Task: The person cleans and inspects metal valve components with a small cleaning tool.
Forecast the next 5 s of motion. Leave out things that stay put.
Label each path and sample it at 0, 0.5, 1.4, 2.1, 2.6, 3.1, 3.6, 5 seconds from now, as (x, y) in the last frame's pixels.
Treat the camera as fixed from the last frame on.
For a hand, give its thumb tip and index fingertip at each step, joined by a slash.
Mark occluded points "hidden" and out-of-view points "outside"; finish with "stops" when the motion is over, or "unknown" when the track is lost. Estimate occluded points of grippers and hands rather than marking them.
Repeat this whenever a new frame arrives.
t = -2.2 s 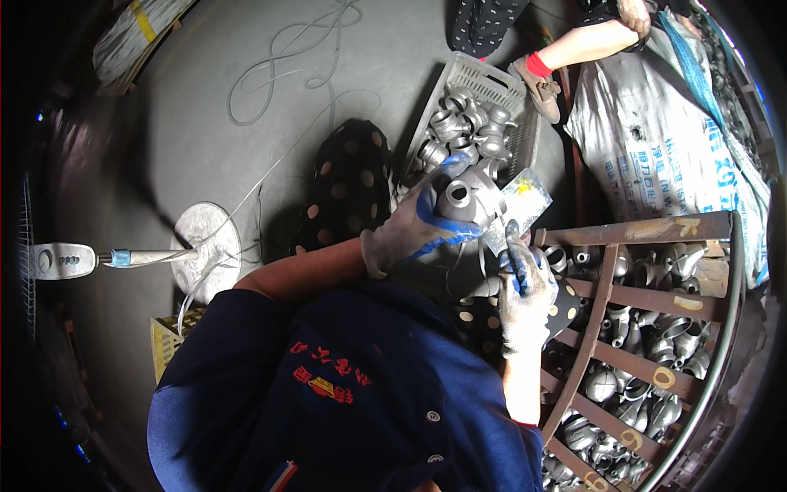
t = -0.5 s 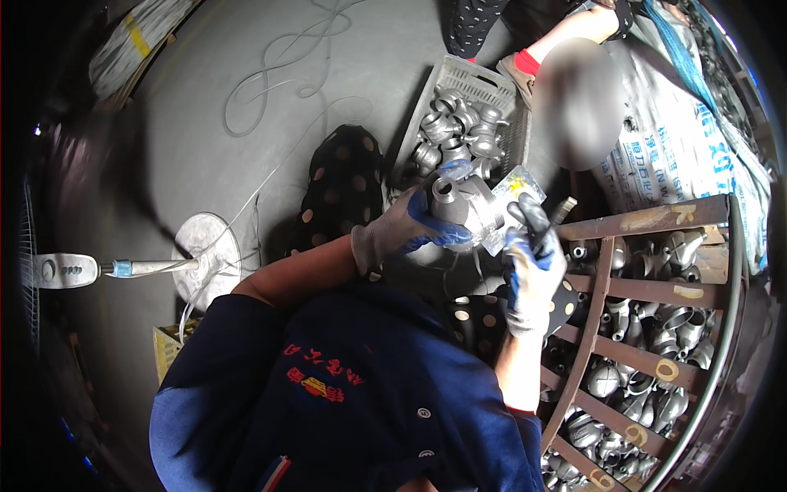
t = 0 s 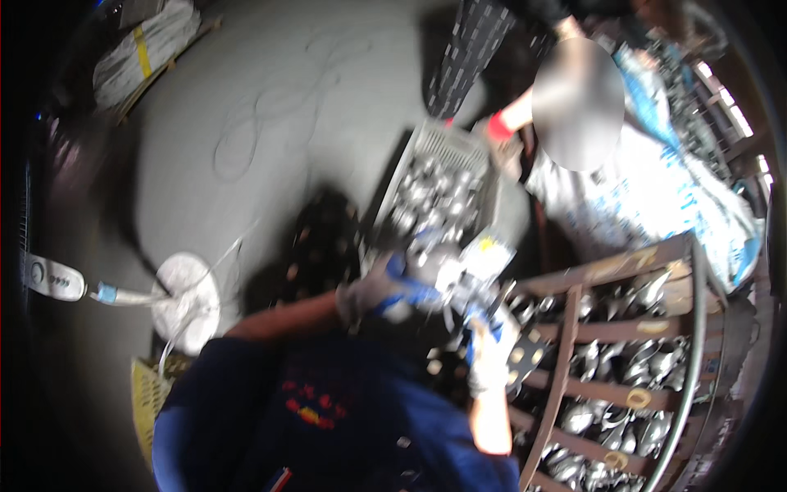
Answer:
silver metal valve body: (437, 267) (422, 274) (439, 272) (438, 273) (434, 273) (433, 272) (430, 267) (458, 279)
small metal scraper tool: (500, 299) (495, 301) outside (495, 269) (488, 273) (508, 267) (504, 292) (529, 300)
left hand: (431, 291)/(448, 265) (420, 293)/(432, 280) (424, 291)/(435, 266) (428, 299)/(438, 260) (426, 297)/(437, 261) (432, 295)/(443, 263) (421, 287)/(431, 269) (430, 257)/(442, 241)
right hand: (469, 314)/(469, 295) (478, 310)/(475, 289) outside/(514, 475) (464, 294)/(469, 276) (455, 295)/(458, 276) (477, 288)/(482, 266) (478, 310)/(479, 284) (501, 297)/(496, 285)

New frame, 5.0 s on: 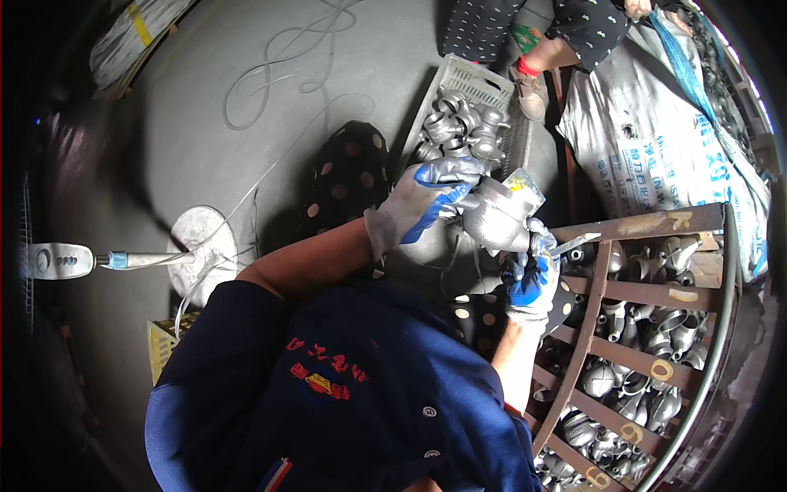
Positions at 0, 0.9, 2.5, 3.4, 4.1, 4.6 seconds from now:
silver metal valve body: (496, 215) (492, 207) (483, 210) (580, 256) hidden hidden
small metal scraper tool: (568, 245) (553, 249) (532, 241) (636, 272) (712, 425) (705, 432)
left hand: (468, 188)/(480, 172) (461, 215)/(485, 207) (459, 189)/(482, 193) (483, 269)/(509, 260) (439, 195)/(455, 212) (445, 203)/(456, 213)
right hand: (540, 239)/(534, 225) (523, 247)/(524, 227) (502, 253)/(504, 236) (628, 282)/(626, 263) (712, 410)/(700, 418) (707, 417)/(705, 415)

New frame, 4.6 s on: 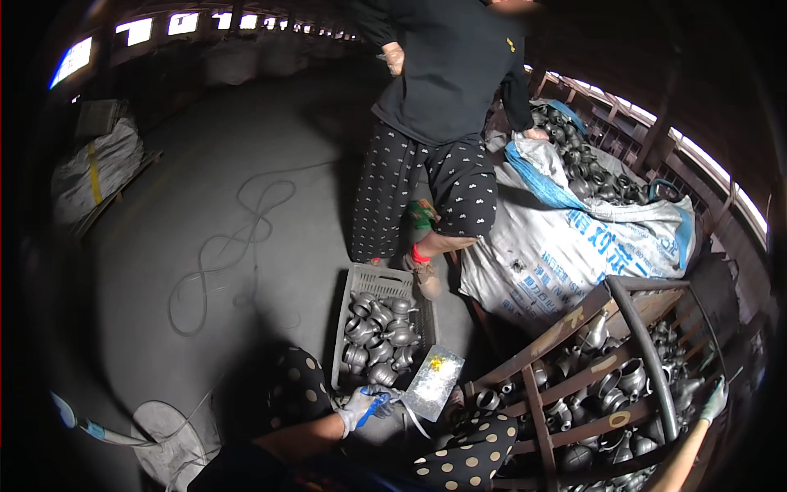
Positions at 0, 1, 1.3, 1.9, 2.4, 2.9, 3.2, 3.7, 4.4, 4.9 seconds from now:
silver metal valve body: hidden hidden hidden hidden hidden hidden hidden hidden (402, 337) (384, 359)
small metal scraper tool: (730, 380) (482, 387) (480, 389) (477, 389) (477, 390) (476, 391) (478, 382) (476, 380) (462, 389) (457, 389)
left hand: (381, 393)/(393, 399) (374, 393)/(381, 399) (370, 395)/(379, 397) (369, 393)/(383, 397) (360, 390)/(378, 399) (366, 396)/(380, 400) (369, 401)/(367, 403) (374, 345)/(373, 345) (413, 327)/(399, 327) (375, 361)/(380, 350)
right hand: (721, 376)/(719, 376) (480, 404)/(488, 388) (478, 405)/(484, 389) (476, 405)/(482, 390) unknown

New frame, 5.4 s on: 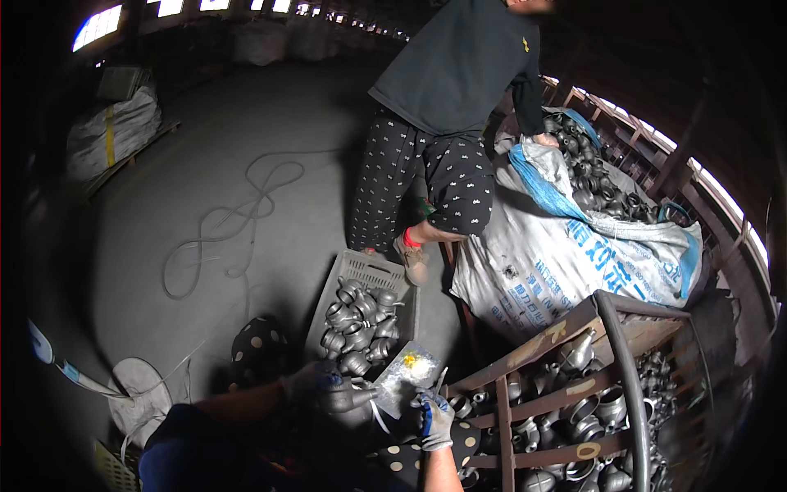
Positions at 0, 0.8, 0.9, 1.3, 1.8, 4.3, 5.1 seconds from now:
silver metal valve body: (343, 396) (341, 416) (339, 418) (339, 418) (333, 417) (367, 397) (351, 378)
small metal scraper tool: (439, 384) (377, 408) (364, 410) (351, 415) (345, 411) (401, 405) (401, 405)
left hand: (354, 396)/(370, 393) (336, 413)/(338, 412) (336, 418)/(343, 416) (344, 430)/(359, 424) (332, 429)/(344, 428) (341, 411)/(358, 401) (342, 398)/(354, 391)
right hand: (423, 398)/(419, 392) (358, 415)/(359, 408) (351, 418)/(354, 408) (344, 424)/(350, 412) (338, 424)/(342, 408) (398, 402)/(392, 386) (394, 419)/(402, 394)

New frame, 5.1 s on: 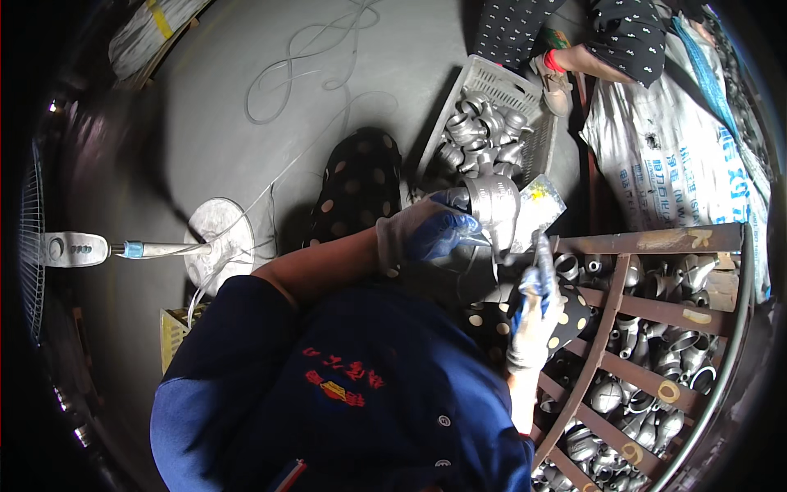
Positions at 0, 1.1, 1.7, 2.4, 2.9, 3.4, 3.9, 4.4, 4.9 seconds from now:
silver metal valve body: (492, 207) (492, 207) (494, 210) (498, 207) (489, 207) (484, 210) (484, 227) (490, 251) (492, 252)
small metal scraper tool: (542, 256) (497, 251) (498, 254) (499, 250) (495, 250) (493, 254) (531, 253) (553, 232) (558, 233)
left hand: (476, 232)/(492, 224) (487, 235)/(507, 227) (487, 237)/(506, 228) (484, 238)/(502, 224) (476, 246)/(495, 238) (475, 244)/(493, 239) (486, 221)/(493, 211) (492, 260)/(500, 240) (495, 261)/(510, 231)
right hand: (531, 272)/(545, 241) (502, 287)/(504, 263) (501, 285)/(503, 262) (505, 276)/(497, 260) (498, 275)/(504, 255) (500, 287)/(499, 263) (515, 276)/(525, 253) (521, 266)/(533, 239) (533, 247)/(526, 236)

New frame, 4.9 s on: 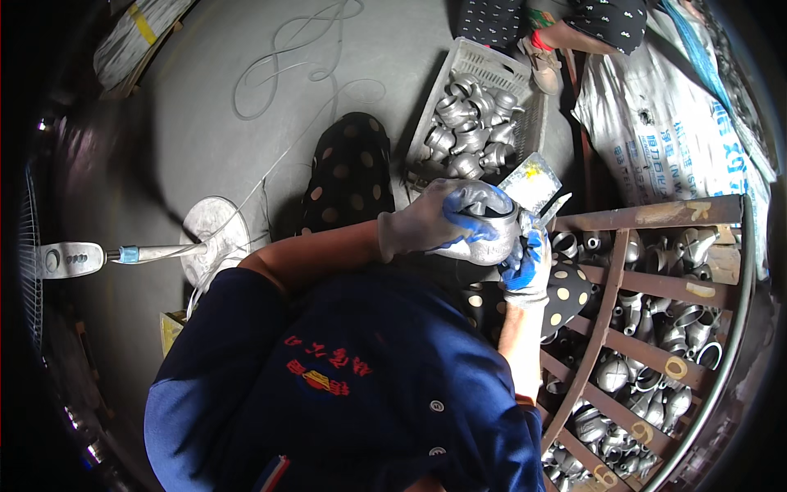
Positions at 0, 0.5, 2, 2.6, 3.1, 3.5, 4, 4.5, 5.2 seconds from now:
silver metal valve body: (487, 230) (497, 219) (516, 220) (514, 214) (503, 214) (501, 210) (491, 211) (488, 198) (473, 211)
small metal scraper tool: (553, 209) (567, 223) (572, 234) (575, 230) (561, 227) (565, 226) (562, 219) (559, 213) (551, 201)
left hand: (490, 238)/(504, 207) (489, 221)/(492, 172) (503, 234)/(507, 170) (494, 219)/(500, 190) (476, 187)/(490, 181) (485, 212)/(485, 190) (457, 182)/(471, 179) (452, 171)/(466, 162) (460, 155)/(502, 189)
right hand: (529, 224)/(521, 213) (540, 222)/(533, 217) (550, 228)/(547, 226) (554, 224)/(545, 217) (538, 221)/(537, 222) (539, 223)/(533, 213) (535, 216)/(528, 214) (531, 217)/(528, 209) (520, 209)/(519, 195)

